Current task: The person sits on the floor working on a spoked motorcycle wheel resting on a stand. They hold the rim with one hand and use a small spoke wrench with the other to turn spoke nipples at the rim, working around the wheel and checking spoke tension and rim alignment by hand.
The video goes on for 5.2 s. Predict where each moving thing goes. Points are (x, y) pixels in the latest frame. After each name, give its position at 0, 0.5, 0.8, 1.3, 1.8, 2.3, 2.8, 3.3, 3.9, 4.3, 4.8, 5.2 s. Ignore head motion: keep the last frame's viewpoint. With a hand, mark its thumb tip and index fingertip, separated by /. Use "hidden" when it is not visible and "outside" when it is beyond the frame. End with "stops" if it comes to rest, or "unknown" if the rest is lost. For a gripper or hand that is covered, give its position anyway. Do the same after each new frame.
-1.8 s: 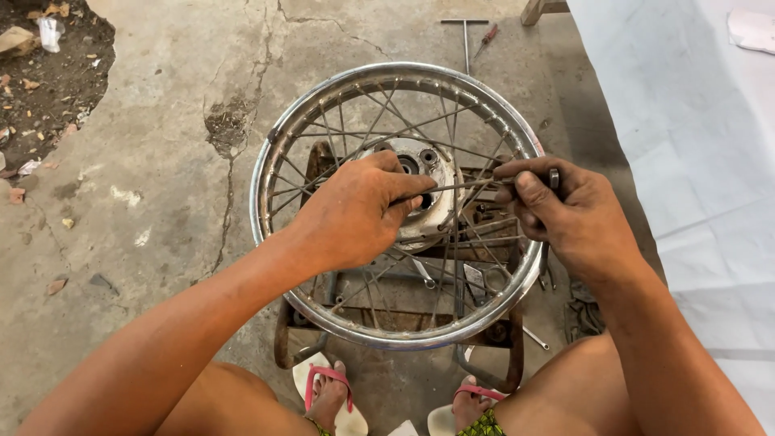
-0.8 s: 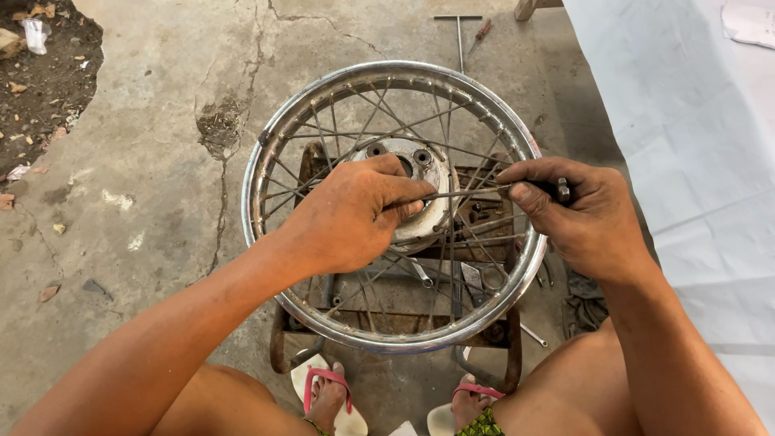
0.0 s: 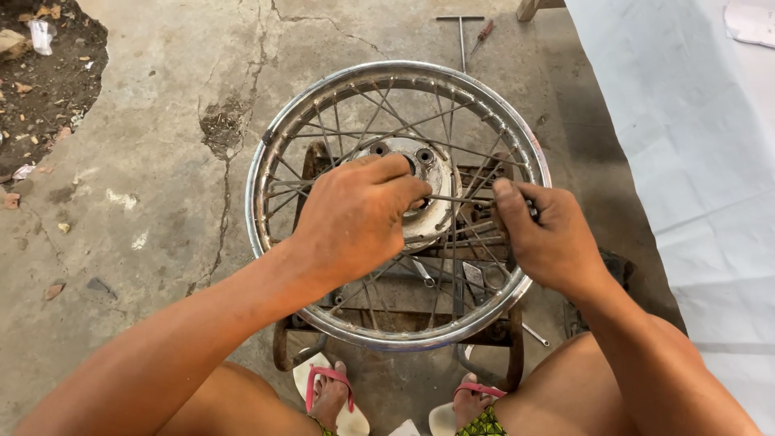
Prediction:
small dark spoke wrench: (532, 210) (541, 212) (543, 219) (530, 222) (531, 232) (566, 233) hidden hidden (512, 228) (616, 207) (577, 212) (553, 267)
loose metal spoke with nipple: (446, 199) (445, 192) (447, 201) (443, 205) (450, 218) (464, 210) (433, 100) (413, 86) (425, 105) (473, 226) (462, 201) (453, 182)
left hand: (404, 190)/(423, 198) (402, 183)/(420, 191) (408, 199)/(424, 202) (396, 189)/(411, 190) (390, 220)/(408, 219) (412, 207)/(416, 201) (419, 138)/(422, 125) (398, 125)/(413, 112) (447, 150)/(446, 135) (453, 238)/(480, 234) (441, 190)/(442, 181) (427, 165)/(415, 187)
right hand: (504, 191)/(499, 228) (507, 192)/(502, 228) (506, 190)/(517, 227) (498, 196)/(493, 243) (510, 196)/(507, 240) (538, 201)/(534, 240) (588, 178)/(547, 225) (571, 173)/(538, 215) (474, 223)/(472, 206) (565, 191)/(566, 136) (527, 213)/(520, 189) (518, 237)/(521, 254)

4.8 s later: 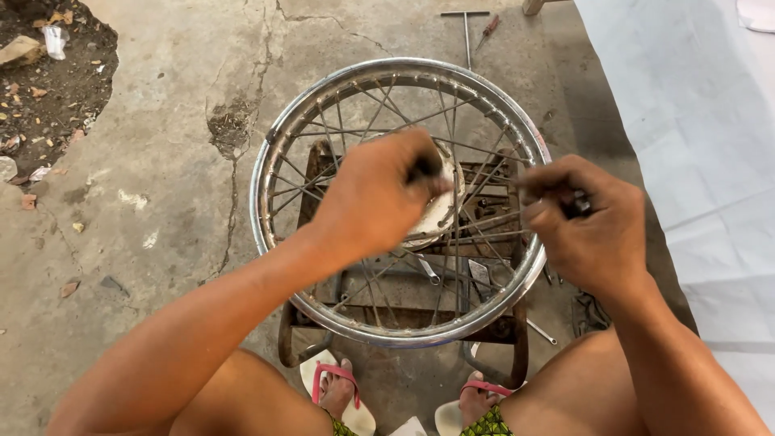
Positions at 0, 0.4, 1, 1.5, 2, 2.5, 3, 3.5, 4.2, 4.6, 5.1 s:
chrome spoked motorcycle wheel: (402, 200) (402, 200) (402, 200) (402, 200) (408, 183) (404, 174) (399, 169) (393, 176) (396, 177) (396, 179) (402, 175)
small dark spoke wrench: (578, 205) (553, 261) (547, 146) (578, 215) (596, 201) (563, 211) (537, 221) (551, 202) (514, 295) (524, 263) (520, 255)
loose metal spoke with nipple: (462, 195) (453, 176) (423, 148) (409, 129) stops
left hand: (441, 184)/(441, 174) (427, 158)/(415, 181) (414, 144)/(410, 148) (425, 273)/(389, 259) (403, 279)/(390, 248) (402, 287)/(376, 222) (423, 340)/(408, 247) (435, 329)/(423, 280) (421, 327)/(421, 293) (437, 322)/(424, 282) (419, 324)/(392, 233)
right hand: (527, 206)/(520, 182) (518, 231)/(521, 248) (499, 128)/(487, 160) (607, 133)/(579, 159) (646, 157)/(635, 153) (596, 163)/(573, 192) (538, 188)/(542, 210) (539, 193)/(560, 202) (510, 301)/(510, 314) (560, 253)/(541, 257) (554, 226)/(545, 239)

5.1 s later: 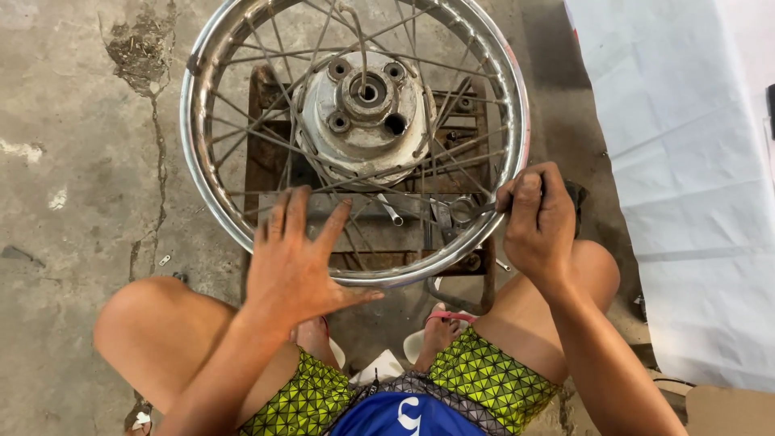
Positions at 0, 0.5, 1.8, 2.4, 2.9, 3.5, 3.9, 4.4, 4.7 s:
chrome spoked motorcycle wheel: (356, 124) (355, 135) (350, 141) (351, 134) (353, 127) (366, 126) (372, 125) stops
small dark spoke wrench: (490, 210) (527, 171) (517, 198) (519, 215) (556, 189) (471, 226) (536, 250) (416, 230) (416, 224)
left hand: (384, 291)/(345, 194) (406, 314)/(372, 212) (433, 300)/(397, 241) (409, 291)/(396, 246) (423, 292)/(393, 251) (393, 226)/(396, 224) (392, 240)/(401, 224) (344, 208)/(334, 201) (341, 214)/(334, 211)
right hand: (527, 176)/(516, 190) (577, 107)/(555, 134) (557, 182)/(533, 197) (525, 224)/(518, 227) (616, 184)/(578, 195) (497, 236)/(480, 239) (531, 251)/(523, 247) (429, 251)/(436, 242) (421, 247)/(437, 245)

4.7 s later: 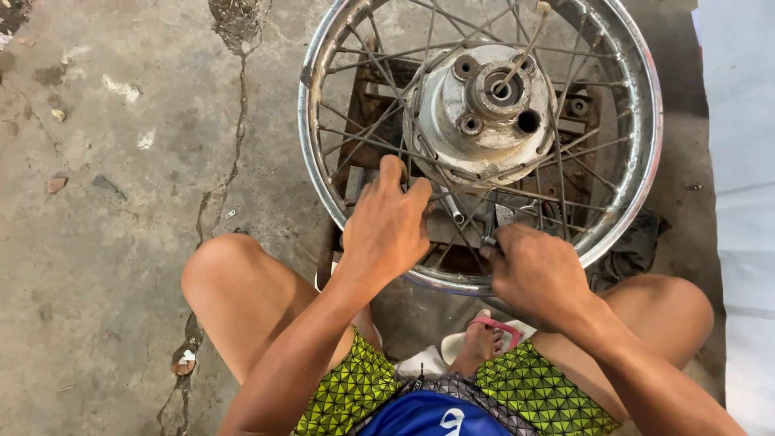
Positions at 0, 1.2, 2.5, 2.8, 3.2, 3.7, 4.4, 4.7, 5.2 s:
chrome spoked motorcycle wheel: (481, 119) (455, 117) (453, 119) (462, 124) (458, 125) (453, 125) (452, 129) (452, 126) (461, 125)
small dark spoke wrench: (489, 230) (556, 301) (671, 282) (698, 198) (616, 235) (609, 241) (617, 253) (595, 280) (585, 290)
left hand: (423, 207)/(416, 202) (485, 285)/(481, 251) (469, 260)/(474, 255) (503, 304)/(494, 256) (480, 307)/(499, 257) (479, 306)/(498, 255) (467, 301)/(495, 255) (467, 305)/(495, 254) (438, 299)/(467, 216)
right hand: (492, 255)/(507, 256) (525, 300)/(528, 270) (754, 253)/(696, 247) (772, 159)/(727, 167) (650, 207)/(666, 189) (670, 213)/(656, 206) (671, 230)/(650, 256) (625, 276)/(611, 303) (587, 291)/(578, 303)

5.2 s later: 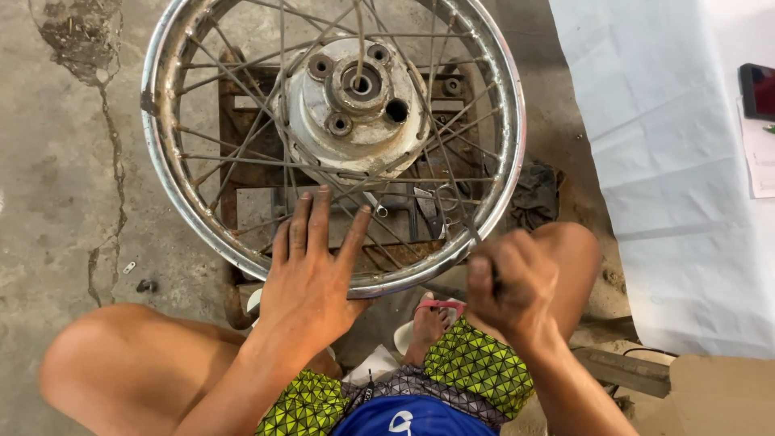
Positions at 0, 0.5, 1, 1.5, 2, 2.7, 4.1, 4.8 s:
small dark spoke wrench: (483, 252) (478, 253) (430, 325) (519, 197) (508, 194) (476, 255) (510, 195) (450, 244)
left hand: (360, 293)/(362, 206) (357, 297)/(356, 237) (357, 291)/(350, 268) (366, 287)/(349, 264) (366, 287)/(351, 265) (355, 293)/(346, 263) (363, 289)/(361, 239) (357, 289)/(364, 234)
right hand: (483, 253)/(481, 266) (480, 271)/(461, 283) (408, 321)/(412, 323) (593, 152)/(573, 153) (585, 146)/(555, 152) (466, 254)/(467, 252) (564, 159)/(540, 174) (427, 274)/(428, 265)

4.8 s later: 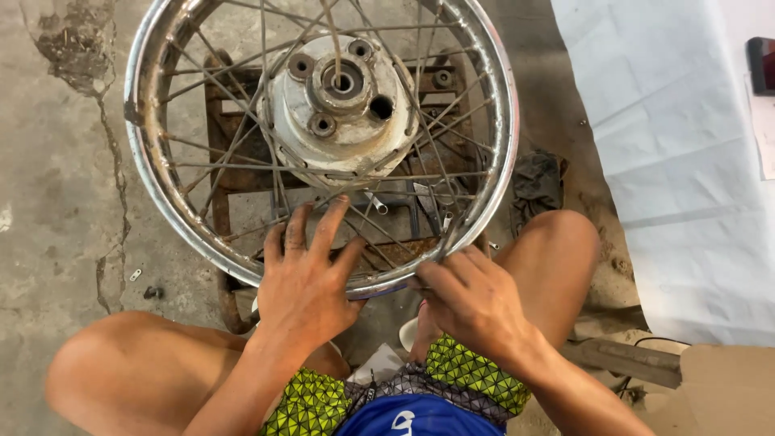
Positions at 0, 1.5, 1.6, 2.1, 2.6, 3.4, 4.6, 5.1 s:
chrome spoked motorcycle wheel: (323, 114) (322, 110) (324, 114) (326, 109) (326, 110) (327, 109) (340, 110) (344, 112)
small dark spoke wrench: (443, 248) (461, 247) (485, 231) (494, 214) (491, 203) (458, 244) (509, 230) (526, 173)
left hand: (351, 294)/(356, 239) (352, 291)/(354, 237) (350, 291)/(353, 237) (351, 290)/(352, 237) (356, 286)/(352, 237) (348, 289)/(347, 267) (191, 127)/(126, 98) (198, 215)/(168, 218)
right hand: (421, 279)/(421, 270) (452, 259)/(455, 249) (485, 241)/(488, 230) (523, 197)/(506, 204) (523, 173)/(504, 193) (441, 255)/(438, 243) (487, 224)/(503, 253) (504, 171)/(515, 192)

